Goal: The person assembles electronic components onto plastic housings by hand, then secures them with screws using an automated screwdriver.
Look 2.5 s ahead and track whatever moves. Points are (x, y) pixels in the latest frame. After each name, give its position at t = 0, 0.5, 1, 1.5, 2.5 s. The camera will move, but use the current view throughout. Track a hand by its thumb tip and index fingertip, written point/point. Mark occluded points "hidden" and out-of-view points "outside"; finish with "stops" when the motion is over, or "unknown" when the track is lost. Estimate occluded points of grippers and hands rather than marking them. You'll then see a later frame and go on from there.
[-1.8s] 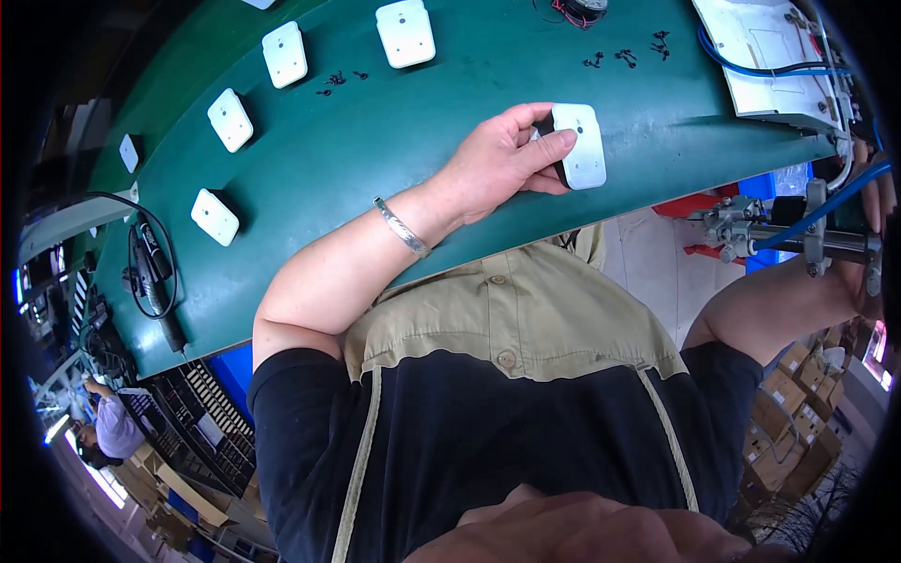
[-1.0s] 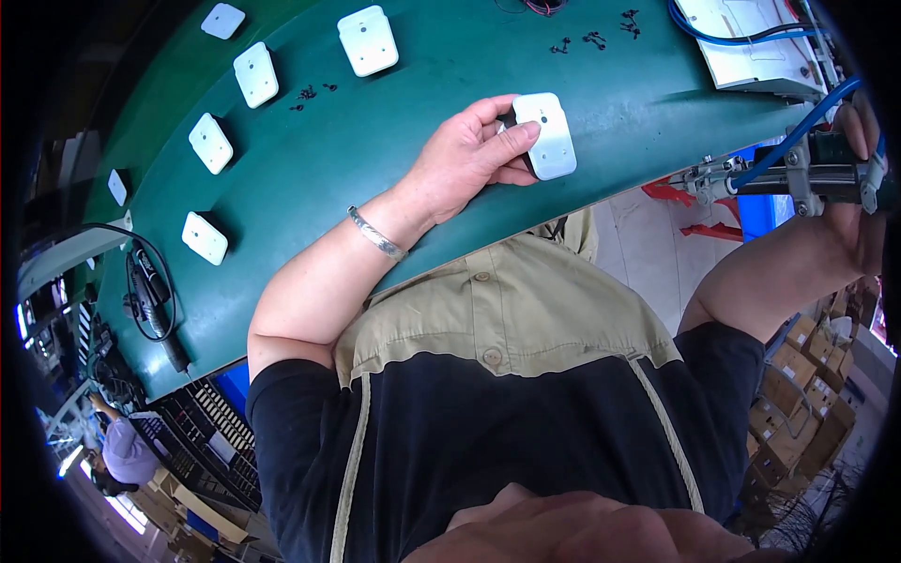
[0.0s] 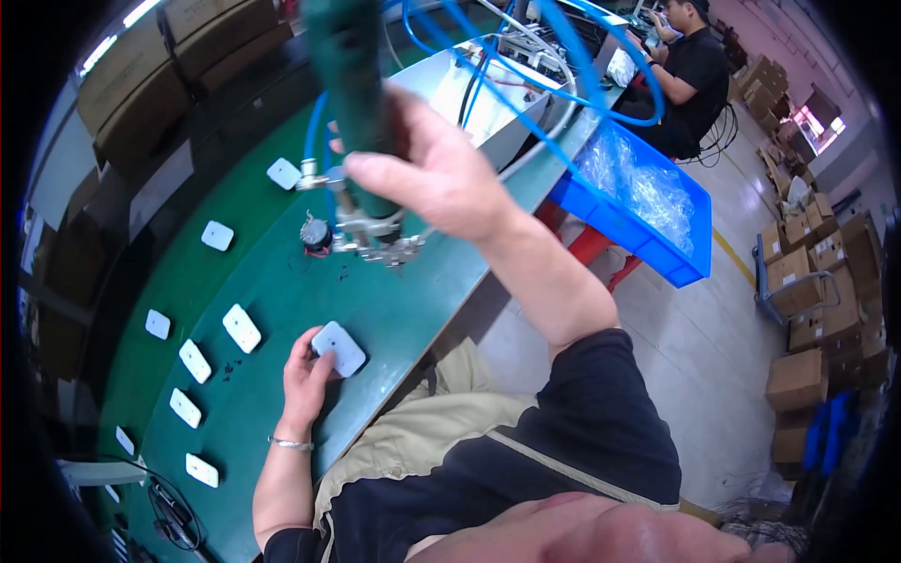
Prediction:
green automatic screwdriver with blue hoses: (363, 127) (273, 72) stops
right hand: (362, 171)/(363, 96) (586, 48)/(586, 48) (539, 40)/(545, 42) (537, 36)/(543, 36) (588, 16)/(584, 22)

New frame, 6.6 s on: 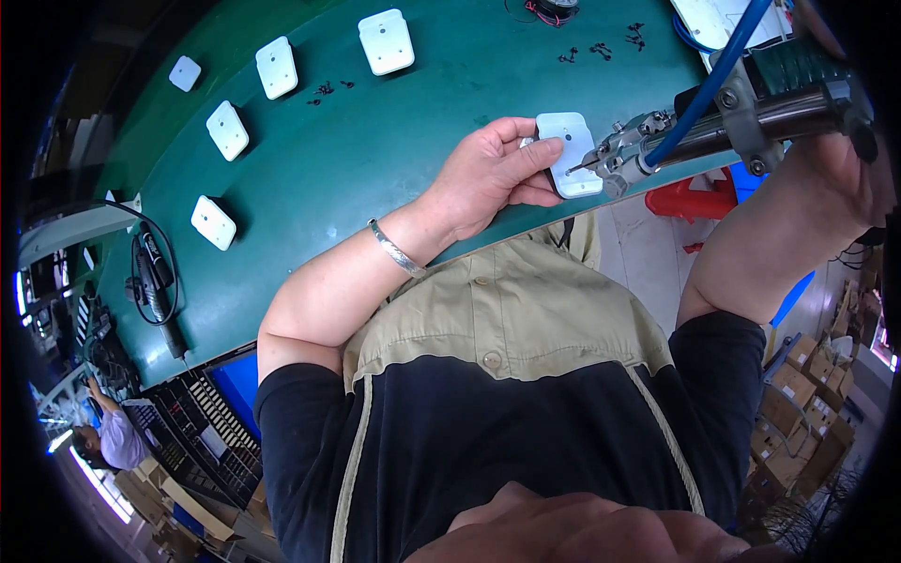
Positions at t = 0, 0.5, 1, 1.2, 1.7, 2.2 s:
green automatic screwdriver with blue hoses: hidden hidden (813, 215) (809, 198) (785, 98) (768, 54)
white plastic housing: (569, 153) (567, 155) (539, 132) (544, 139) (246, 40) (265, 47)
left hand: (564, 141)/(568, 136) (560, 145)/(567, 137) (533, 112)/(535, 96) (541, 123)/(539, 106) (230, 35)/(222, 36) (182, 85)/(161, 101)

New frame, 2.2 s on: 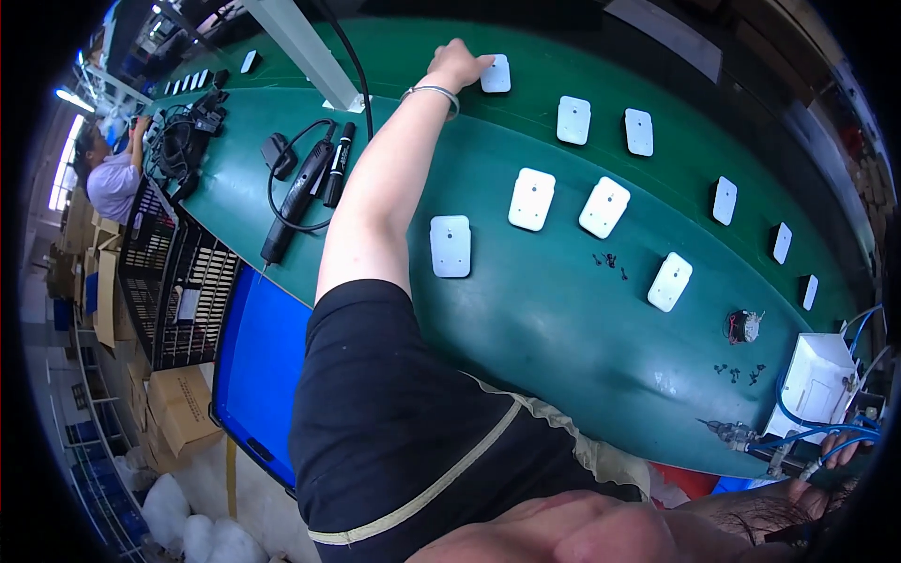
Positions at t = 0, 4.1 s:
white plastic housing: (496, 73) (681, 400)
left hand: (497, 60)/(465, 44) (685, 398)/(687, 372)

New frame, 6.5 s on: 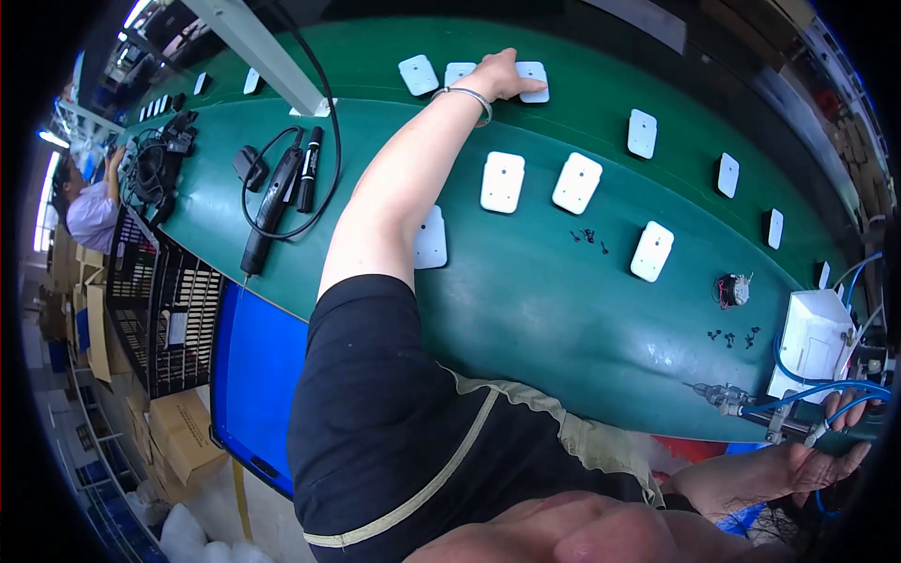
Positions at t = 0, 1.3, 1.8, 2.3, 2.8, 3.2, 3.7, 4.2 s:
green automatic screwdriver with blue hoses: (802, 417) (835, 407) (825, 387) stops
white plastic housing: (531, 82) (553, 67) (679, 386) (671, 398) (661, 398) (660, 404) (656, 399) (652, 397)
left hand: (552, 86)/(520, 55) (561, 101)/(561, 43) (652, 415)/(721, 382) (647, 426)/(710, 399) (639, 410)/(707, 405) (659, 418)/(684, 365) (658, 406)/(680, 368) (652, 401)/(675, 368)

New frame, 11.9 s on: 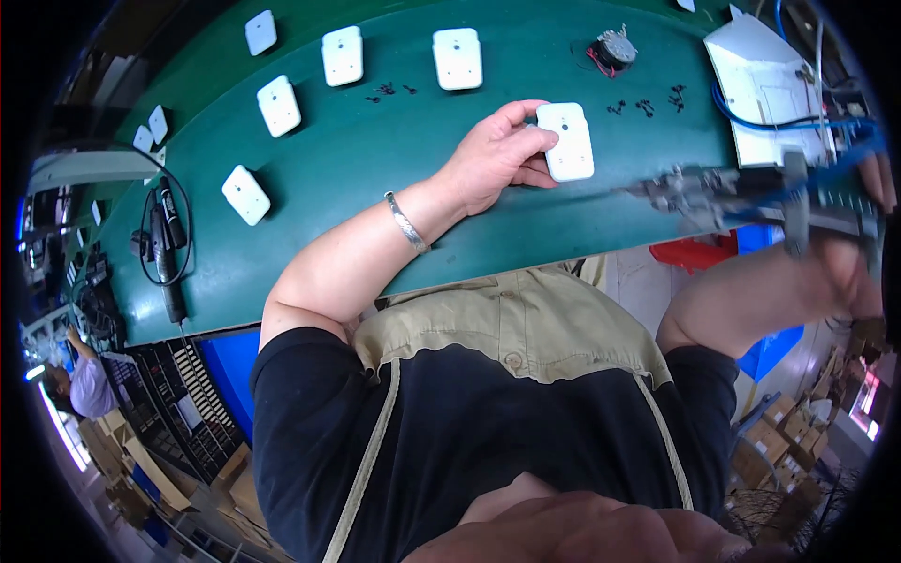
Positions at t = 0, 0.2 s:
white plastic housing: (566, 141) (544, 135)

